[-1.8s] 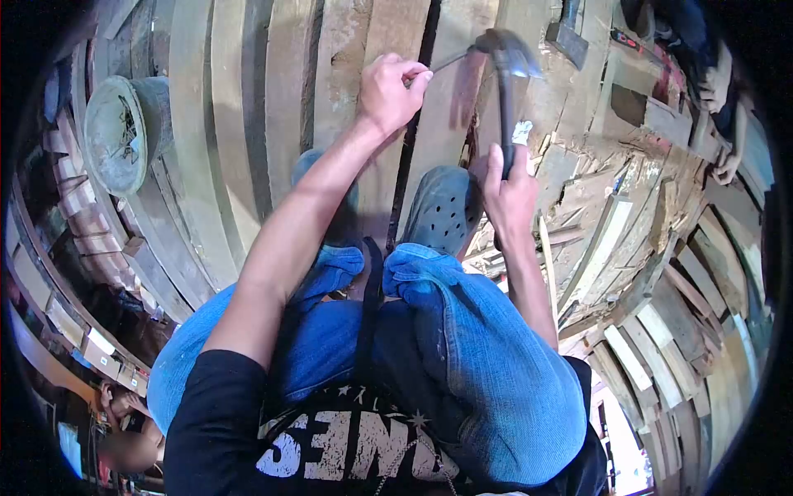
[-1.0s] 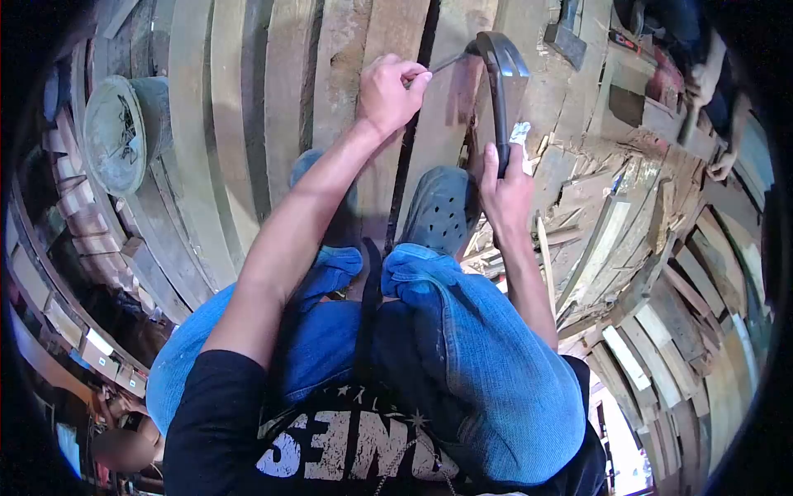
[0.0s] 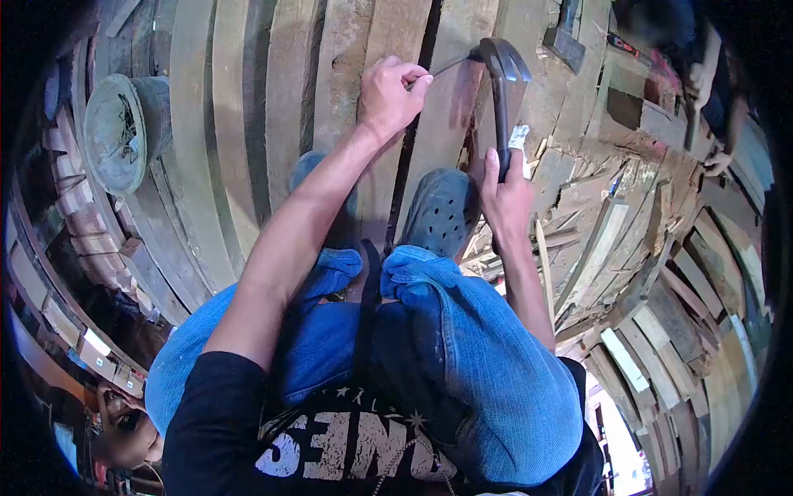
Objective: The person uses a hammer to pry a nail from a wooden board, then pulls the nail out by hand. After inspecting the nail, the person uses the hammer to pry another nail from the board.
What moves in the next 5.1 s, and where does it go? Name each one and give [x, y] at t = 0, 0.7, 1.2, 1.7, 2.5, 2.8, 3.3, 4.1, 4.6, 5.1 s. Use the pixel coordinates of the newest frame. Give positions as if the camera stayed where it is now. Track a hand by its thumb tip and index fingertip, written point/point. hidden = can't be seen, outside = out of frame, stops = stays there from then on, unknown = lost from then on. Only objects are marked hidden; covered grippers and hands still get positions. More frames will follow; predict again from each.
claw hammer: [501, 107] [507, 105] [530, 119] [518, 109] [546, 112] [550, 123] [536, 125] [507, 123] [514, 122] [505, 118]
long metal nail: [449, 66] [448, 66] [448, 72] [446, 71] [490, 68] [497, 74] [451, 84] stops
left hand: [429, 78]/[425, 74] [429, 78]/[425, 74] [428, 86]/[422, 80] [432, 85]/[423, 79] [461, 69]/[452, 58] [459, 72]/[456, 62] [438, 105]/[439, 108] stops
right hand: [490, 153]/[501, 158] [491, 155]/[500, 160] [504, 153]/[500, 173] [508, 135]/[499, 158] [546, 132]/[524, 159] [546, 149]/[526, 176] [531, 148]/[521, 179] [509, 144]/[496, 177] [516, 144]/[503, 177] [505, 137]/[497, 169]

